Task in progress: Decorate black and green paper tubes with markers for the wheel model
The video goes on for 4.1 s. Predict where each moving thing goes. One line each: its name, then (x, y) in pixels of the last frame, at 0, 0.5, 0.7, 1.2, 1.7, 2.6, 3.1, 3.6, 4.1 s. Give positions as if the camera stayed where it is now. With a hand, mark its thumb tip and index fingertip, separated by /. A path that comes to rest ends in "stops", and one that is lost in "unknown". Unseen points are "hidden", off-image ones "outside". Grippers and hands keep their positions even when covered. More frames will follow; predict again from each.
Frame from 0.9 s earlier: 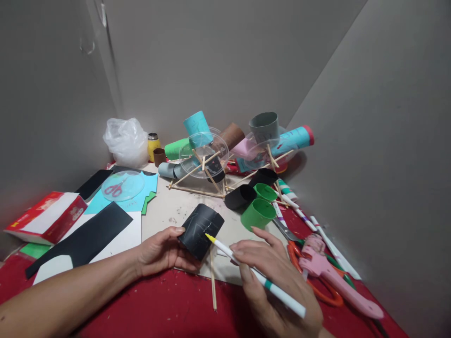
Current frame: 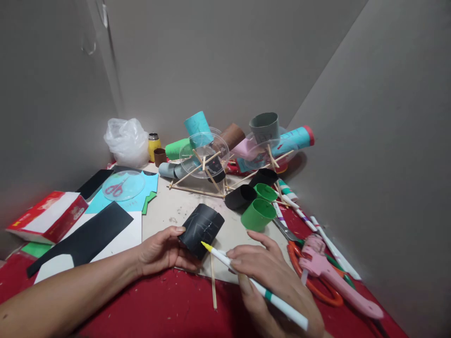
black paper tube: (202, 232) (203, 233) (203, 233) (201, 231) (199, 231) (199, 242) (203, 253) (203, 242) (146, 173)
white marker with yellow tip and green band: (254, 284) (246, 286) (250, 286) (253, 285) (263, 285) (241, 241) (244, 241) (254, 239) (256, 240)
left hand: (185, 230)/(200, 243) (186, 232)/(202, 245) (186, 232)/(201, 244) (183, 228)/(200, 242) (182, 229)/(198, 242) (197, 274)/(199, 231) (198, 288)/(203, 233) (195, 264)/(196, 224) (142, 180)/(146, 181)
right hand: (243, 272)/(233, 275) (240, 275)/(227, 274) (242, 273)/(230, 277) (243, 271)/(231, 278) (249, 270)/(238, 272) (228, 240)/(227, 235) (229, 241)/(227, 235) (240, 240)/(236, 231) (242, 241)/(239, 230)

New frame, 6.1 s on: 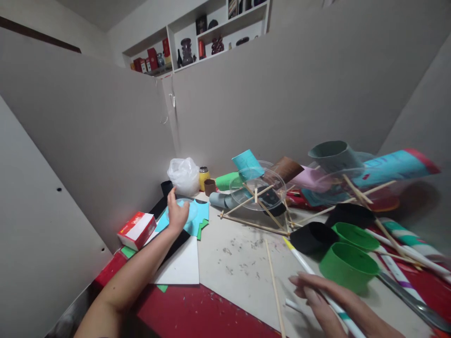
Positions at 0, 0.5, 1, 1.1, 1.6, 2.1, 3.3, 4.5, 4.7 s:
green paper tube: (348, 268) (348, 268) (348, 268) (348, 268) (349, 275) (323, 318) (306, 318) (283, 282) (285, 287)
white marker with yellow tip and green band: hidden (329, 290) (399, 296) (445, 292) outside (376, 288) (353, 302) (377, 282) (340, 268)

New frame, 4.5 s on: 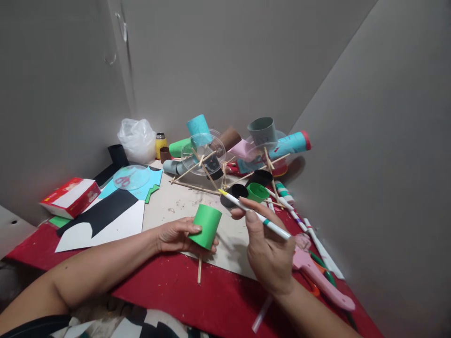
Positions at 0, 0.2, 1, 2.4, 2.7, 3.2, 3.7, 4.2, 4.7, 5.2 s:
green paper tube: (205, 226) (206, 228) (208, 236) (201, 211) (201, 209) (200, 209) (200, 208) (199, 208) (200, 208) (203, 212)
white marker with yellow tip and green band: (254, 214) (239, 209) (228, 226) (249, 223) (256, 237) (239, 233) (244, 236) (250, 240) (243, 234) (243, 236)
left hand: (200, 231)/(214, 230) (202, 231)/(216, 230) (212, 258)/(220, 235) (209, 224)/(208, 212) (208, 221)/(208, 214) (207, 219)/(208, 211) (207, 217)/(208, 211) (208, 217)/(209, 210) (204, 223)/(207, 211) (209, 227)/(212, 213)
right hand: (245, 213)/(238, 202) (232, 209)/(228, 199) (221, 228)/(215, 217) (237, 222)/(235, 211) (238, 230)/(233, 228) (229, 231)/(222, 220) (232, 233)/(225, 224) (233, 232)/(228, 232) (234, 235)/(227, 222) (229, 233)/(224, 226)

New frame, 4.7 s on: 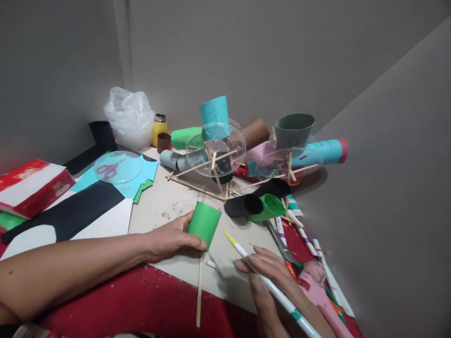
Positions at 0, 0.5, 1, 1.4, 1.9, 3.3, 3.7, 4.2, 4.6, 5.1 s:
green paper tube: (204, 224) (206, 230) (208, 231) (208, 232) (209, 232) (206, 225) stops
white marker with yellow tip and green band: (272, 287) (270, 287) (271, 284) (266, 284) (264, 282) (277, 282) (284, 283) (284, 277) (292, 277) (288, 277)
left hand: (210, 250)/(211, 227) (218, 260)/(217, 229) (218, 262)/(217, 230) (217, 264)/(218, 232) (216, 263)/(217, 232) (215, 245)/(214, 228) (218, 240)/(214, 227) (219, 239)/(215, 225) (217, 242)/(212, 223) (214, 242)/(213, 222)
right hand: (254, 279)/(249, 265) (244, 270)/(241, 264) (244, 268)/(243, 262) (241, 267)/(239, 262) (240, 266)/(237, 262) (251, 266)/(250, 256) (259, 262)/(257, 262) (266, 262)/(263, 258) (268, 261)/(266, 252) (265, 263)/(262, 252)

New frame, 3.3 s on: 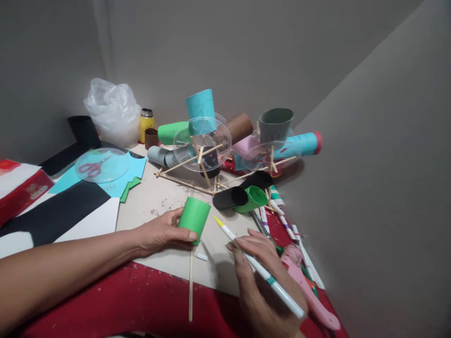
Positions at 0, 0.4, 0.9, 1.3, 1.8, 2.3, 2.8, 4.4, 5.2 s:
green paper tube: (194, 220) (195, 218) (196, 217) (195, 218) (196, 219) (196, 217) (191, 218) (197, 228) (180, 197)
white marker with yellow tip and green band: (259, 268) (265, 268) (265, 262) (271, 262) (269, 262) (265, 261) (262, 261) hidden (281, 262)
left hand: (202, 238)/(202, 222) (205, 234)/(202, 221) (206, 233)/(204, 219) (204, 235)/(200, 217) (202, 236)/(201, 216) (189, 223)/(200, 212) (193, 228)/(198, 220) (195, 243)/(202, 225) (186, 213)/(182, 193)
right hand: (236, 255)/(234, 246) (242, 251)/(240, 251) (249, 250)/(246, 247) (251, 249)/(248, 241) (249, 251)/(245, 242) (246, 252)/(243, 242) (243, 254)/(241, 243) unknown

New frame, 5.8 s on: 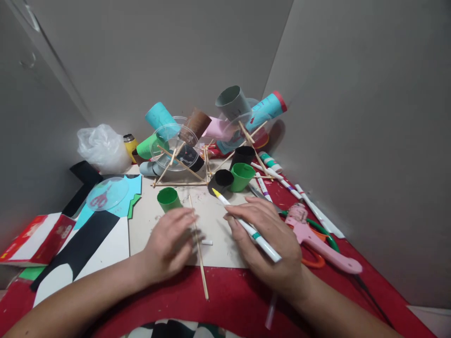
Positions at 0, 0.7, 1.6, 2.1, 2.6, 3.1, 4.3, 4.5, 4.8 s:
white marker with yellow tip and green band: (247, 225) (250, 228) (264, 236) (247, 237) (233, 233) (216, 218) (215, 230) (221, 232) (220, 235)
small white marker cap: (206, 242) (208, 237) (197, 223) (198, 225) (206, 232) (201, 228) (193, 235) (198, 237) (195, 240)
white marker with red band: (316, 210) (316, 210) (316, 210) (316, 210) (316, 210) (316, 210) (307, 203) (307, 183) (245, 217)
left hand: (187, 235)/(196, 215) (211, 238)/(209, 241) (197, 216)/(200, 223) (199, 217)/(201, 226) (205, 225)/(206, 238) (206, 229)/(202, 242) (209, 235)/(207, 243) (207, 236)/(208, 244) (206, 242)/(209, 246)
right hand: (232, 222)/(224, 215) (235, 224)/(224, 217) (242, 229)/(233, 226) (229, 233)/(221, 234) (218, 229)/(213, 237) (246, 194)/(241, 184) (285, 175)/(292, 169) (295, 150)/(295, 144) (242, 220)/(236, 200)

